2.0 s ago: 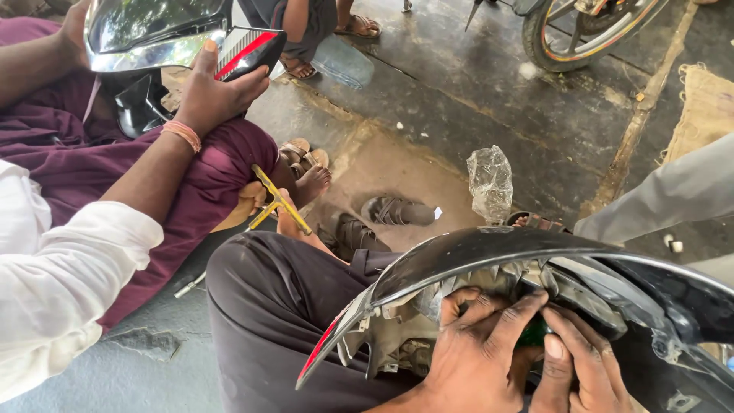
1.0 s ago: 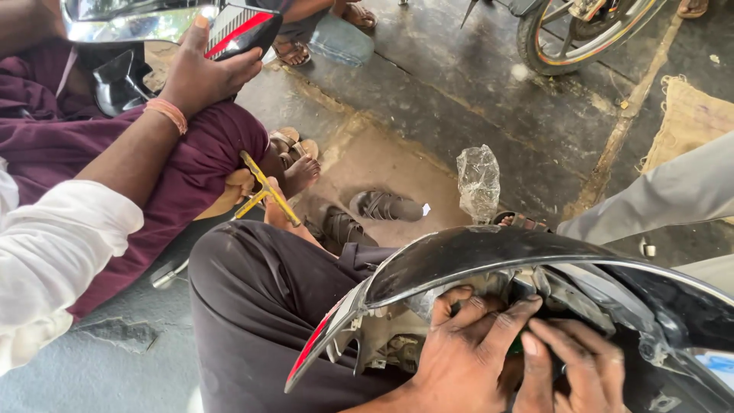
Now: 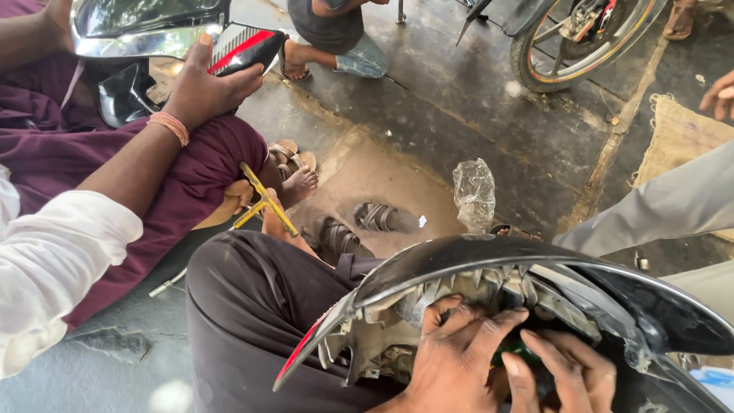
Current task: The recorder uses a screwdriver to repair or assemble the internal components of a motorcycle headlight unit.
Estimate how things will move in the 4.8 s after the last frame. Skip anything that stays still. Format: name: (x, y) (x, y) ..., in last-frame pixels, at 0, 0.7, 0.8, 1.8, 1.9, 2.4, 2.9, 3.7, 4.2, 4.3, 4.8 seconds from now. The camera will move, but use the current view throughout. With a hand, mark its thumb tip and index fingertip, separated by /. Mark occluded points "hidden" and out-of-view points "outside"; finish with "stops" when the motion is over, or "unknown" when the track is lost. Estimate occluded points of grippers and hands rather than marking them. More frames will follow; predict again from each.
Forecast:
black motorcycle headlight unit with fairing: (505, 301) (505, 301) (503, 304) (496, 305) (500, 305) (504, 306) (502, 296) (484, 281) (483, 280) (487, 277) (495, 257)
green-handled screwdriver: (513, 348) (504, 353) (505, 351) (500, 352) (503, 352) (505, 357) (523, 341) (519, 346) (479, 339) (471, 334) (501, 322)
left hand: (505, 367)/(517, 313) (504, 366)/(515, 312) (505, 366)/(516, 313) (508, 369)/(514, 314) (506, 370)/(515, 312) (505, 368)/(516, 313) (515, 368)/(525, 303) (522, 365)/(520, 337) (505, 352)/(474, 333) (499, 345)/(465, 325) (526, 336)/(490, 313)
right hand: (516, 353)/(527, 335) (516, 348)/(532, 335) (524, 351)/(528, 332) (516, 354)/(526, 343) (518, 357)/(523, 338) (518, 356)/(522, 340) (544, 347)/(541, 330) (488, 388)/(498, 368) (476, 371)/(477, 354) (469, 357)/(474, 347) (490, 348)/(490, 337)

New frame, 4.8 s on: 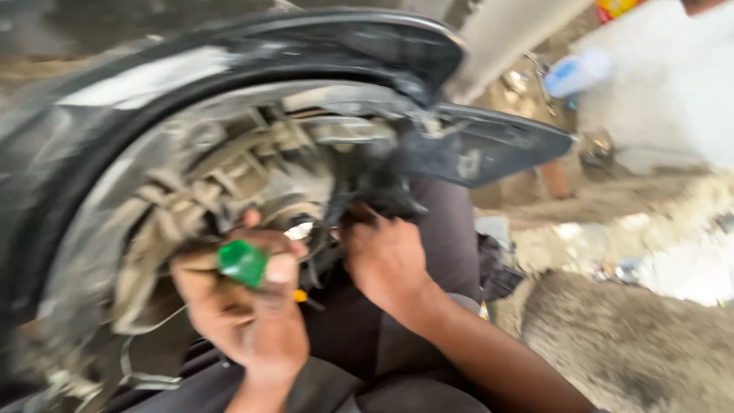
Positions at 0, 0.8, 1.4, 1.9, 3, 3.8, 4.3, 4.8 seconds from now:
black motorcycle headlight unit with fairing: (252, 172) (284, 167) (298, 165) (273, 183) (111, 248) (101, 256) (93, 260) (127, 248)
green-handled screwdriver: (250, 267) (283, 264) (281, 267) (264, 272) (213, 319) (198, 322) (196, 326) (171, 328)
left hand: (280, 263)/(243, 262) (309, 248)/(267, 259) (312, 258)/(262, 262) (287, 285)/(250, 268) (61, 410)/(181, 254) outside/(172, 251) (59, 408)/(162, 252) (156, 344)/(176, 274)
right hand: (352, 246)/(347, 235) (348, 244)/(352, 240) (516, 268)/(520, 272) (507, 295)/(498, 288) (247, 315)/(235, 269) (235, 324)/(220, 280) (233, 327)/(219, 282) (198, 312)/(176, 294)

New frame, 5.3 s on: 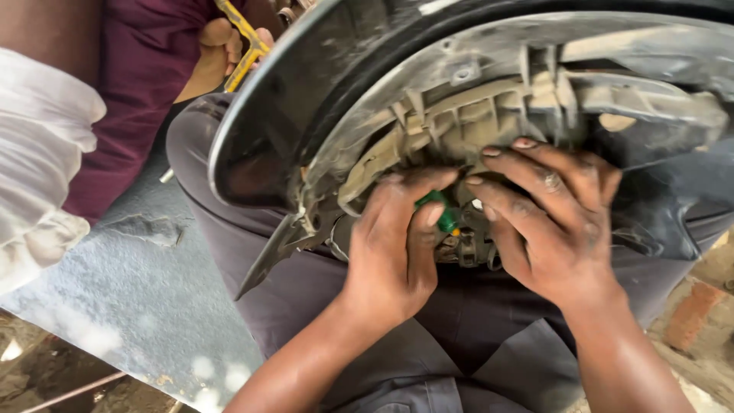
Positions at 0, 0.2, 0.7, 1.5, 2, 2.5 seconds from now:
black motorcycle headlight unit with fairing: (487, 120) (495, 129) (517, 133) (534, 162) (529, 167) (508, 161)
green-handled screwdriver: (442, 216) (452, 235) hidden hidden hidden (461, 227)
left hand: (440, 208)/(443, 180) (442, 230)/(432, 204) (433, 247)/(422, 222) (444, 259)/(429, 248) (475, 279)/(515, 207) (464, 231)/(460, 195)
right hand: (492, 202)/(477, 186) (499, 198)/(485, 193) (513, 201)/(503, 194) (520, 209)/(508, 206) (529, 212)/(512, 207) (510, 223)/(510, 205)

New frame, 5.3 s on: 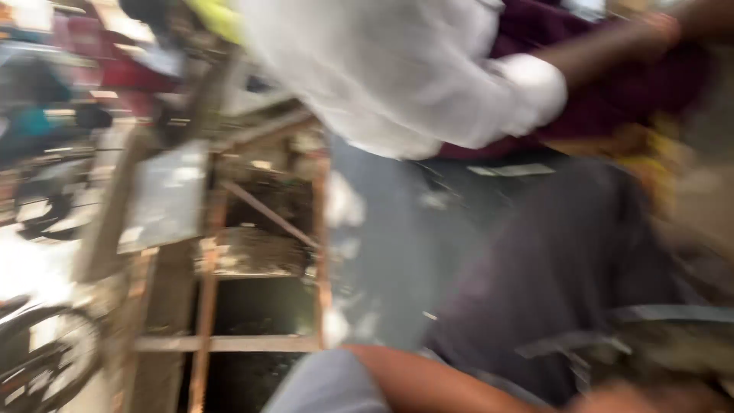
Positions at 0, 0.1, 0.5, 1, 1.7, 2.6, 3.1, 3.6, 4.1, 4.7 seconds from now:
black motorcycle headlight unit with fairing: (654, 356) (703, 339) outside outside outside outside outside outside outside outside
green-handled screwdriver: hidden hidden (733, 407) outside (712, 405) (696, 405) (693, 404) (671, 402) (666, 406) hidden
left hand: outside/(641, 382) outside/(676, 381) outside/(694, 394) outside/(702, 400) outside/(673, 391) outside outside/(708, 3) outside/(710, 11) outside/(714, 8) outside/(684, 7)

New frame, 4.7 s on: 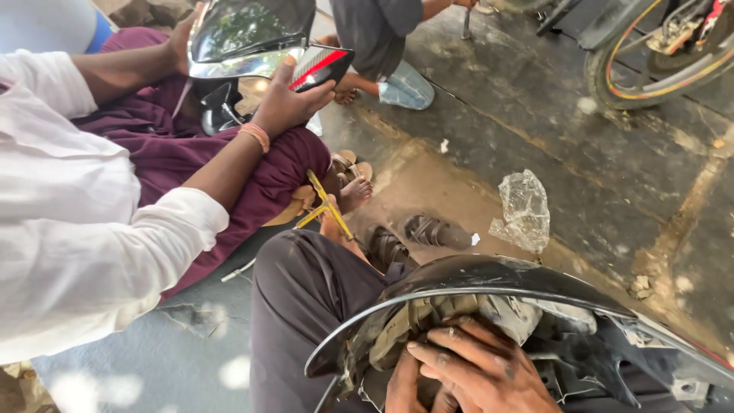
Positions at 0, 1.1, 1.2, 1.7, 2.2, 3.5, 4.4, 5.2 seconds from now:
black motorcycle headlight unit with fairing: (493, 319) (497, 322) (501, 316) (494, 320) (490, 321) (477, 307) (490, 314) (457, 296)
green-handled screwdriver: hidden hidden hidden hidden hidden (434, 357) (434, 340) (518, 403)
left hand: (277, 56)/(331, 76) (402, 281)/(398, 264) (441, 373)/(433, 341) (451, 369)/(433, 334) (450, 375)/(435, 342) (372, 394)/(376, 363) (286, 59)/(336, 73) (446, 372)/(440, 363)
right hand: (440, 379)/(421, 346) (422, 375)/(421, 338) (420, 367)/(422, 336) (435, 372)/(422, 338) (440, 370)/(419, 342) (440, 363)/(426, 342) (432, 370)/(416, 351) outside/(494, 402)

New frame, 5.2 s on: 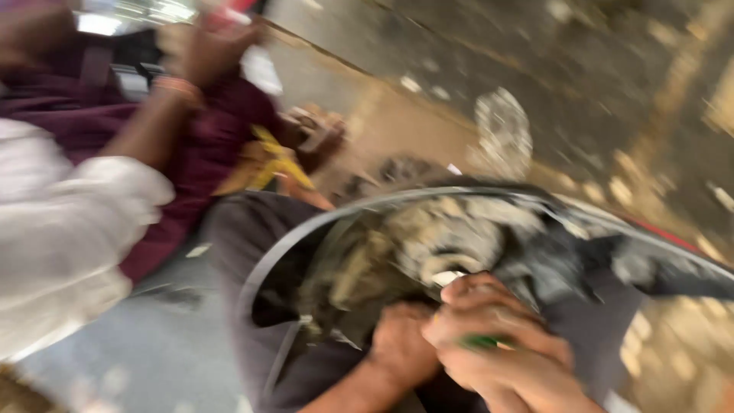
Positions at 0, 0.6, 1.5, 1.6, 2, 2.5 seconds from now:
black motorcycle headlight unit with fairing: (442, 258) (402, 259) (469, 258) (449, 254) (455, 261) (457, 237)
green-handled screwdriver: (482, 342) (505, 395) outside outside (724, 394) (625, 282)
left hand: (444, 335)/(438, 328) (458, 359)/(464, 359) (501, 356)/(490, 354) (495, 354)/(483, 354) (486, 373)/(477, 367) (329, 387)/(331, 361)
right hand: (472, 366)/(456, 346) (465, 378)/(473, 360) outside outside (678, 390)/(692, 393) (584, 259)/(597, 267)

